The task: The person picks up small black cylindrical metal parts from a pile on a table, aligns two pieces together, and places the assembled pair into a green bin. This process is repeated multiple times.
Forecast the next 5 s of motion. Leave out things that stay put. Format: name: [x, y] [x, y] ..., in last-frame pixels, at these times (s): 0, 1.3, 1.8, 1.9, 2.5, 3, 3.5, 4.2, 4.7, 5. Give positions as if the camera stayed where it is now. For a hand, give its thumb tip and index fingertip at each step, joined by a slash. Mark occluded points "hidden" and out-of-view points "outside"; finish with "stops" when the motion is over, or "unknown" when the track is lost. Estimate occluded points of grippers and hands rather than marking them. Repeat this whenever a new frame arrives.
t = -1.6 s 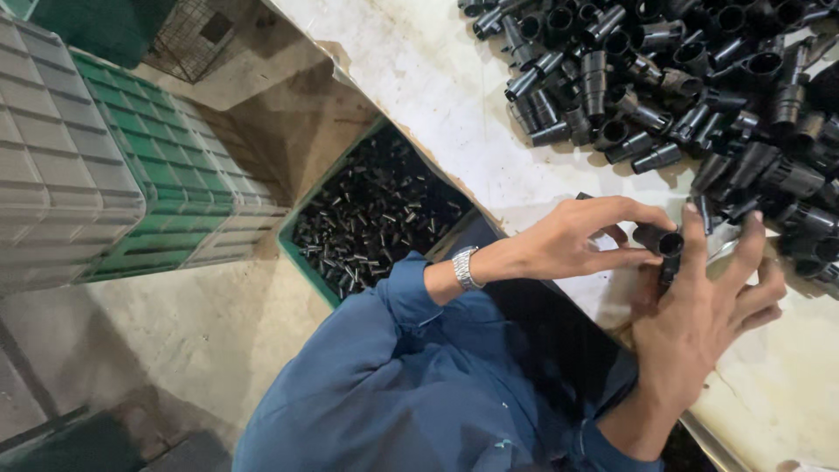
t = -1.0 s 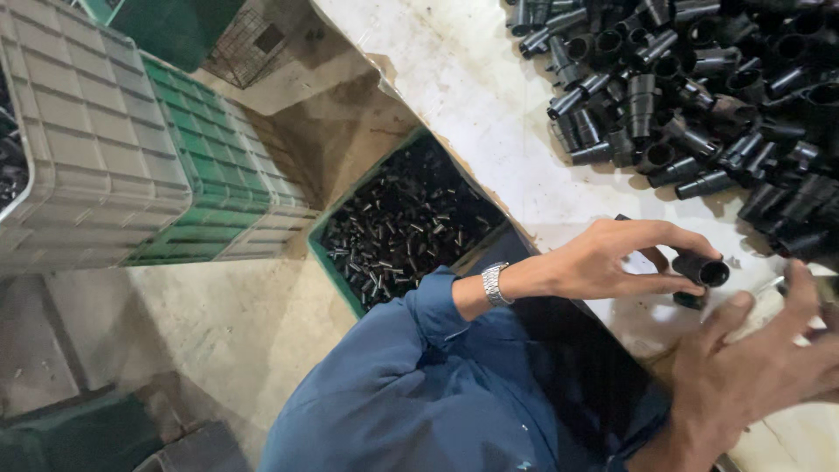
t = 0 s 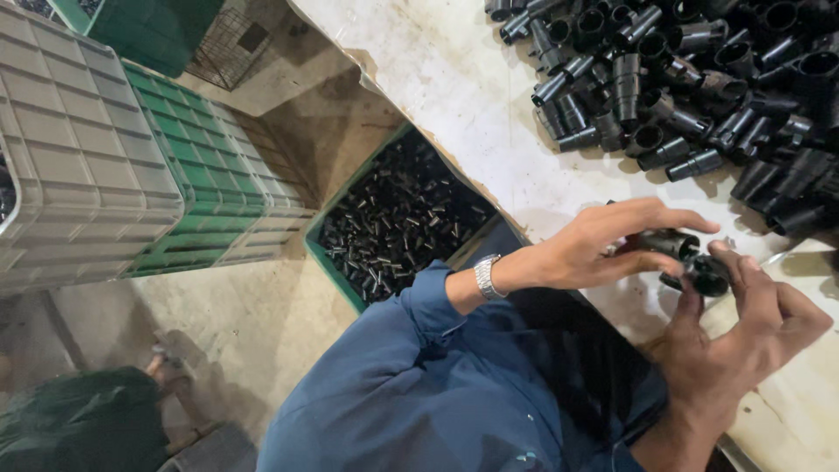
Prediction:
black cylindrical socket: [669, 244] [680, 256] [682, 258] [683, 258] [684, 260] [680, 283] [688, 297] [690, 306] [691, 303] [699, 307]
black cylindrical socket: [705, 275] [714, 285] [716, 288] [716, 289] [719, 294] [697, 311] [699, 326] [701, 334] [710, 341] [718, 347]

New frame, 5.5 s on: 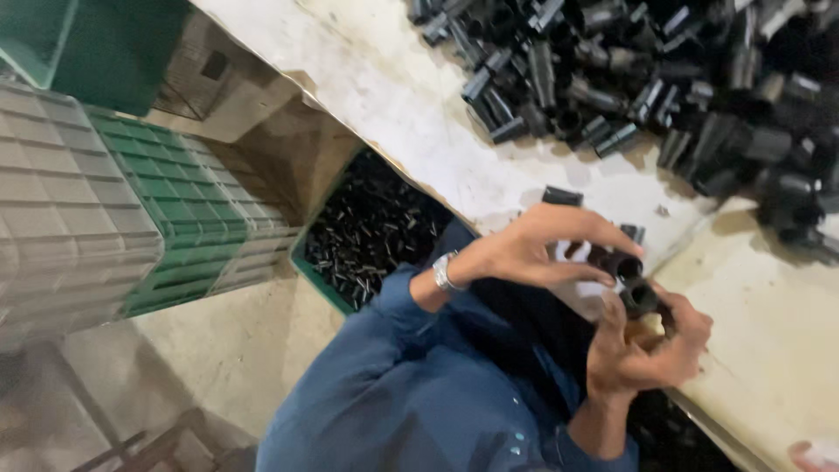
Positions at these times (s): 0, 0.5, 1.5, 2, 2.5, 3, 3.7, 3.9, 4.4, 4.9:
black cylindrical socket: [619, 265] [616, 256] [609, 269] [614, 266] [615, 264] [617, 270] [610, 290] [610, 295] [624, 296] [552, 302]
black cylindrical socket: [640, 299] [647, 286] [644, 286] [635, 291] [635, 292] [643, 296] [637, 311] [643, 314] [654, 319] [566, 330]
left hand: [600, 279]/[632, 247] [596, 277]/[632, 244] [600, 285]/[624, 247] [598, 282]/[626, 242] [601, 285]/[628, 242] [598, 287]/[634, 251] [593, 308]/[621, 271] [595, 314]/[620, 278] [596, 302]/[635, 279] [541, 328]/[562, 277]
right hand: [605, 291]/[654, 290] [623, 273]/[665, 261] [618, 289]/[670, 278] [611, 293]/[661, 282] [606, 288]/[662, 285] [616, 288]/[666, 283] [607, 301]/[651, 296] [608, 305]/[650, 296] [604, 309]/[659, 302] [515, 317]/[581, 289]

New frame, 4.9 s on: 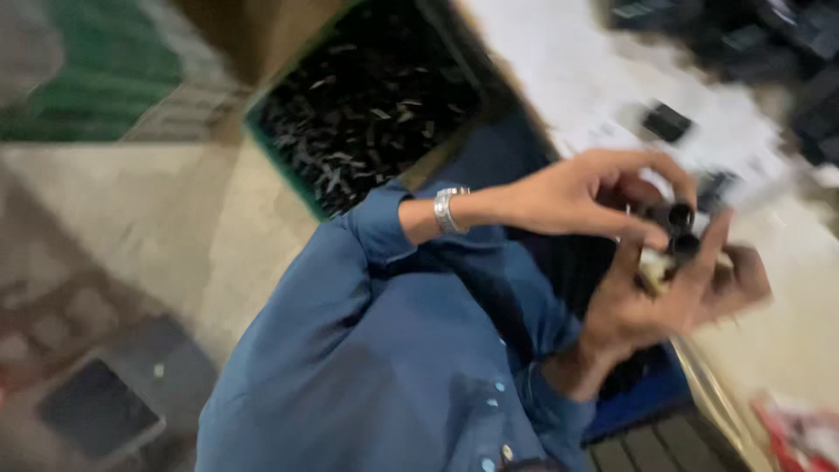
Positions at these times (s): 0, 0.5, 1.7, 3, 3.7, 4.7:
black cylindrical socket: [666, 123] [666, 123] [772, 80] [670, 108] [652, 228] [641, 248]
black cylindrical socket: [714, 190] [714, 190] [803, 235] [733, 202] [700, 284] [682, 286]
left hand: [656, 240]/[690, 192] [407, 68]/[378, 57] [777, 93]/outside [674, 85]/[712, 75] [668, 234]/[695, 233] [668, 259]/[699, 243]
right hand: [624, 225]/[710, 208] [644, 213]/[668, 193] [758, 225]/[805, 196] [721, 210]/[780, 185] [696, 296]/[750, 279] [683, 296]/[731, 277]

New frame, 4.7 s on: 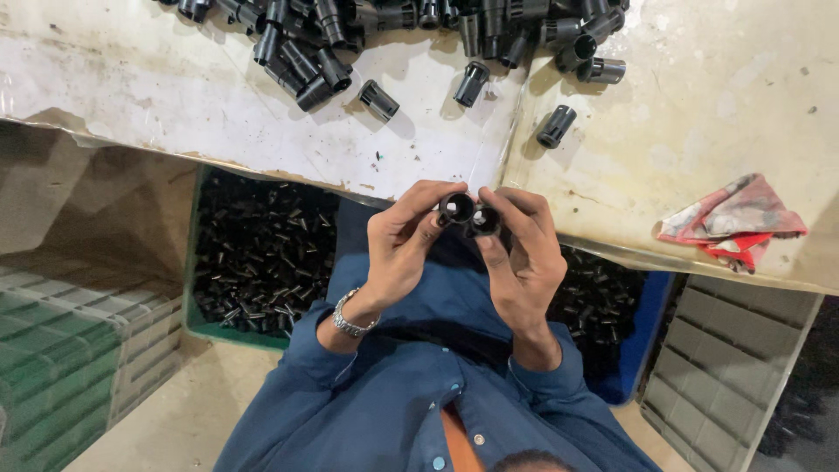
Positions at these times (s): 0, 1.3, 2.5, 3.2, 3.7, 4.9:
black cylindrical socket: [456, 210] [268, 247] hidden hidden hidden hidden
black cylindrical socket: hidden hidden hidden hidden [400, 63] [437, 110]
left hand: [446, 217]/[459, 188] [261, 240]/[253, 215] [258, 47]/[258, 25] [356, 61]/[342, 22] [415, 83]/[379, 28] [452, 127]/[379, 47]
right hand: [478, 232]/[489, 196] [486, 188]/[484, 170] [446, 136]/[448, 81] [464, 130]/[475, 92] [449, 148]/[450, 103] [479, 128]/[492, 93]

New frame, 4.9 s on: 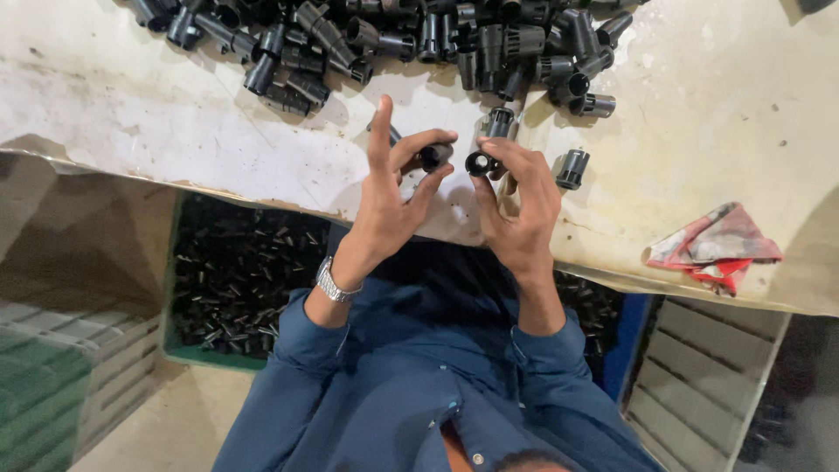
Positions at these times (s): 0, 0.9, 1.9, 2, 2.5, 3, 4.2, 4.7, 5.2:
black cylindrical socket: [434, 156] [441, 158] [443, 169] [443, 170] [336, 248] hidden hidden hidden hidden
black cylindrical socket: [481, 164] [468, 168] [465, 166] [465, 167] [356, 241] hidden hidden hidden hidden
black cylindrical socket: hidden hidden hidden hidden hidden hidden hidden [381, 112] [419, 198]
left hand: [447, 170]/[378, 99] [450, 177]/[406, 90] [441, 181]/[455, 145] [442, 184]/[455, 156] [337, 247]/[339, 238] [204, 278]/[194, 255] [385, 127]/[397, 74] [424, 109]/[389, 92] [469, 205]/[443, 189]
right hand: [474, 173]/[489, 145] [473, 179]/[474, 144] [466, 184]/[471, 137] [465, 185]/[470, 139] [436, 208]/[443, 160] [434, 196]/[423, 184] [467, 197]/[461, 172] [471, 193]/[467, 164] [485, 207]/[488, 168]

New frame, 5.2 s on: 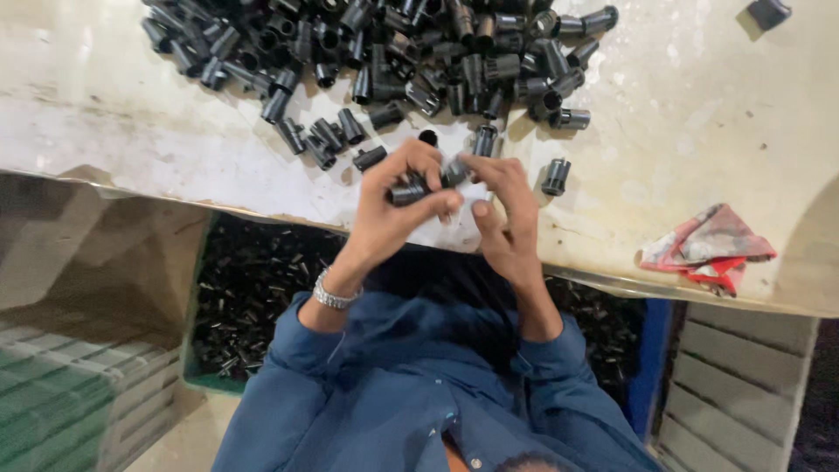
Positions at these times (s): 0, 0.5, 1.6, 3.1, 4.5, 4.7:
black cylindrical socket: [408, 194] [414, 212] [441, 214] [437, 220] hidden hidden
black cylindrical socket: [455, 172] [501, 207] [486, 226] [455, 243] hidden hidden
left hand: [454, 199]/[429, 185] [442, 206]/[441, 190] [429, 222]/[447, 203] [410, 216]/[451, 210] [342, 211]/[336, 189] [373, 173]/[362, 141]
right hand: [471, 202]/[469, 164] [483, 219]/[515, 192] [464, 238]/[498, 208] [448, 255]/[460, 216] [393, 223]/[379, 197] [410, 199]/[403, 173]

